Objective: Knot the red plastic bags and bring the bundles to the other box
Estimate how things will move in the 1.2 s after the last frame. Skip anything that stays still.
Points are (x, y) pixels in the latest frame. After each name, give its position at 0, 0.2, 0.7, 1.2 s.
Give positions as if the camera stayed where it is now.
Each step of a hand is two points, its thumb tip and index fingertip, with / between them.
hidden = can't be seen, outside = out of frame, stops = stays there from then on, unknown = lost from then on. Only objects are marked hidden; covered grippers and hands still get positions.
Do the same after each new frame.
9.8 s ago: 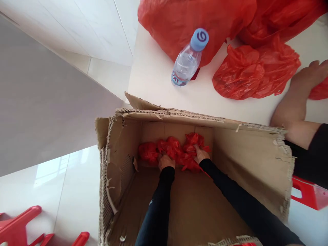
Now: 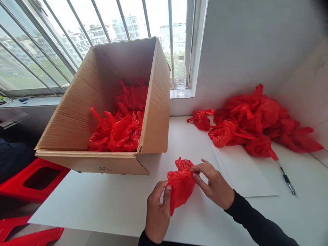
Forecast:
single red plastic bag: (180, 184) (177, 190) (185, 189) (189, 190)
left hand: (169, 185)/(174, 183) (154, 187)/(156, 179) (155, 188)/(156, 184) (154, 198)/(155, 202)
right hand: (197, 174)/(191, 170) (211, 171)/(209, 170) (217, 170)/(214, 174) (230, 176)/(228, 176)

